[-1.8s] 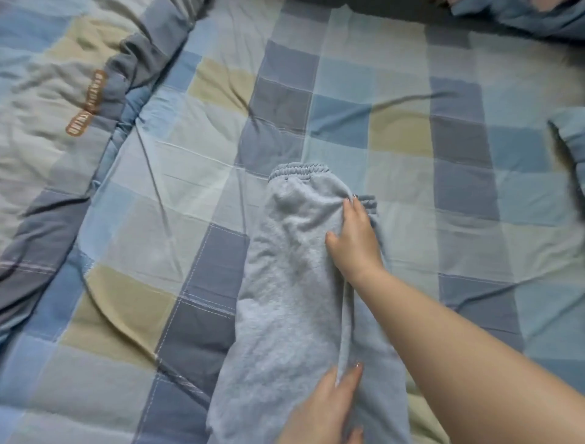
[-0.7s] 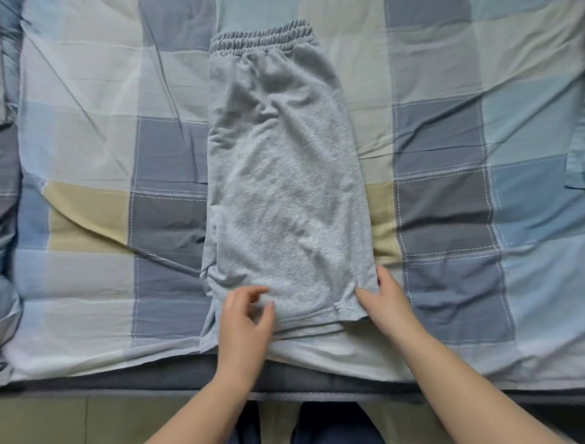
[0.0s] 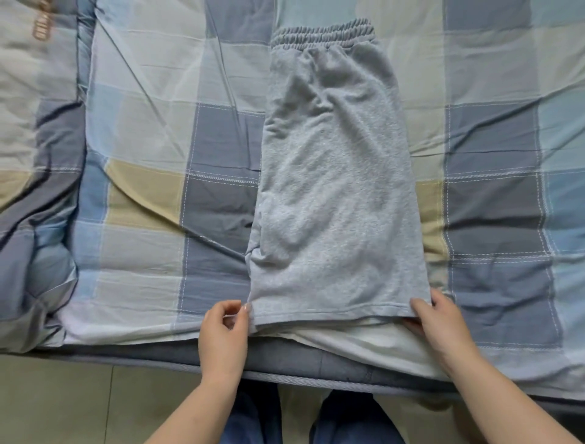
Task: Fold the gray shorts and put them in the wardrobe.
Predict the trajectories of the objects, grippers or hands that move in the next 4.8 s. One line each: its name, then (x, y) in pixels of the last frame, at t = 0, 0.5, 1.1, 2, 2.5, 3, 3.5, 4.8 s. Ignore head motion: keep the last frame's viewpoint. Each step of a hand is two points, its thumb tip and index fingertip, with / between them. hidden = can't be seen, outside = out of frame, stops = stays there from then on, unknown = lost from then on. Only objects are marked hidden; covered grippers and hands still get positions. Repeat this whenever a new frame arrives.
gray shorts: (336, 183) (340, 180) (331, 180) (329, 181) (325, 181) (325, 195) (326, 219) (325, 132)
left hand: (244, 305)/(246, 305) (272, 277)/(275, 284) (242, 222)/(249, 217) (241, 233)/(238, 242) (249, 277)/(239, 294) (242, 308)/(236, 312) (227, 351)/(247, 336) (278, 92)/(285, 85)
right hand: (411, 296)/(404, 287) (294, 304)/(298, 310) (280, 317)/(290, 325) (397, 293)/(403, 280) (386, 284)/(382, 298) (395, 316)/(401, 317) (409, 362)/(424, 360) (354, 92)/(345, 87)

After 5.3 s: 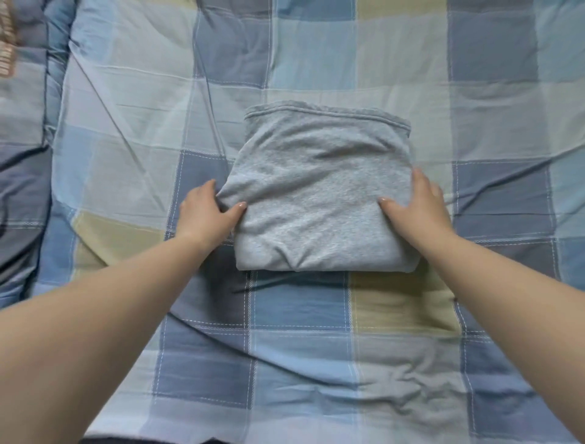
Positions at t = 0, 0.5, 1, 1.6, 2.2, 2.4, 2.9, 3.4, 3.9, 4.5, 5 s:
gray shorts: (322, 190) (326, 188) (398, 251) hidden hidden hidden hidden hidden hidden hidden hidden
left hand: (245, 201)/(219, 183) (303, 186)/(273, 178) (320, 224)/(298, 193) unknown
right hand: (380, 195)/(410, 168) (358, 190)/(373, 181) (477, 237)/(472, 224) unknown

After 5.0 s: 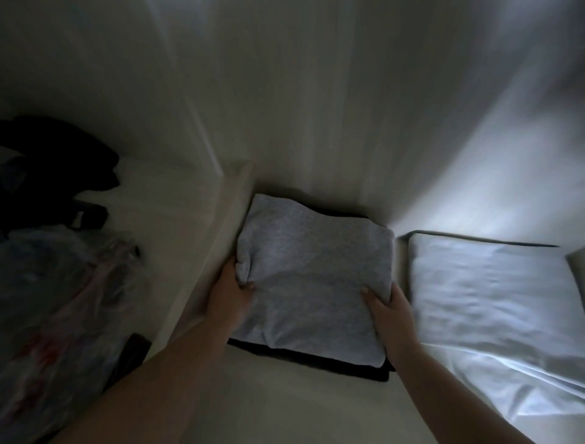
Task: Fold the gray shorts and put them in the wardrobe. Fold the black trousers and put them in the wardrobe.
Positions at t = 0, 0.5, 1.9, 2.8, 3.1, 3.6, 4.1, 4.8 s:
gray shorts: (313, 280) (312, 281) (301, 286) (301, 286) (301, 286) (301, 286) hidden hidden
left hand: (253, 283)/(239, 257) (311, 269)/(308, 235) (252, 317)/(264, 309) unknown
right hand: (363, 286)/(366, 279) (317, 278)/(313, 251) (313, 325)/(302, 311) unknown

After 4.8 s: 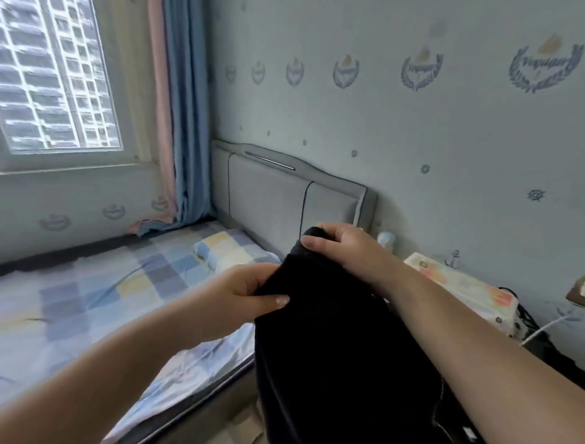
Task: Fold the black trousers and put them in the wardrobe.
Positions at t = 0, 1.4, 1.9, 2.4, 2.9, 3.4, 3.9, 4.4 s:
black trousers: (347, 362) outside outside outside outside outside outside (31, 197)
left hand: (289, 300)/(299, 292) outside outside unknown
right hand: (297, 237)/(303, 252) outside outside outside outside outside (46, 12)/(47, 13) outside

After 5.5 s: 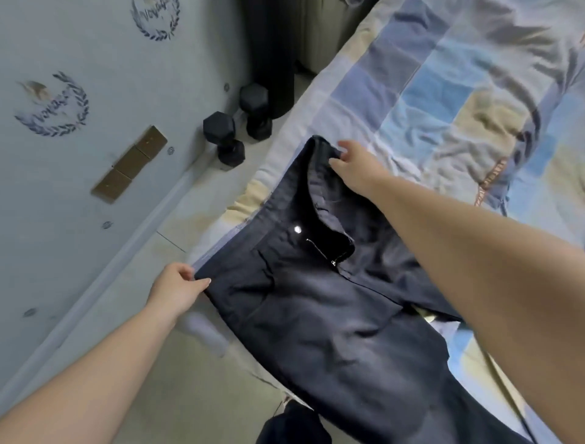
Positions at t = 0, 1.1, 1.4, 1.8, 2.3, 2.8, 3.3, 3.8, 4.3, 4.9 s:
black trousers: (375, 320) (403, 288) (403, 288) (403, 288) (489, 279) (499, 290) (505, 307) (521, 309) (537, 320) (454, 298)
left hand: (208, 278)/(197, 277) (307, 234)/(307, 222) (437, 299)/(444, 297) outside outside outside outside outside outside (500, 374)/(494, 369)
right hand: (332, 160)/(337, 147) (349, 276)/(353, 253) (487, 331)/(487, 310) outside outside outside outside outside outside outside

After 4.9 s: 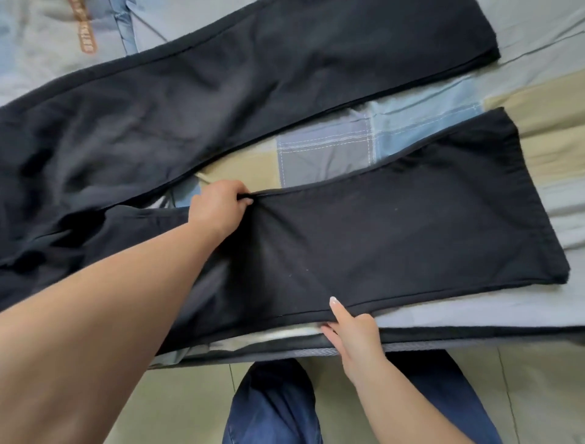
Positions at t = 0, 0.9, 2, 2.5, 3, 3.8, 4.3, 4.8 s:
black trousers: (210, 156) (140, 229) outside (66, 155) (74, 129) (188, 125) (224, 46) (390, 21)
left hand: (246, 195)/(247, 195) (91, 353)/(103, 374) outside outside (49, 151)/(44, 137) (318, 257)/(315, 260) outside outside
right hand: (327, 298)/(333, 309) (125, 359)/(128, 364) (22, 107)/(24, 128) (46, 61)/(60, 61) (125, 107)/(127, 102) (430, 291)/(386, 231) (459, 90)/(468, 100) (489, 15)/(480, 23)

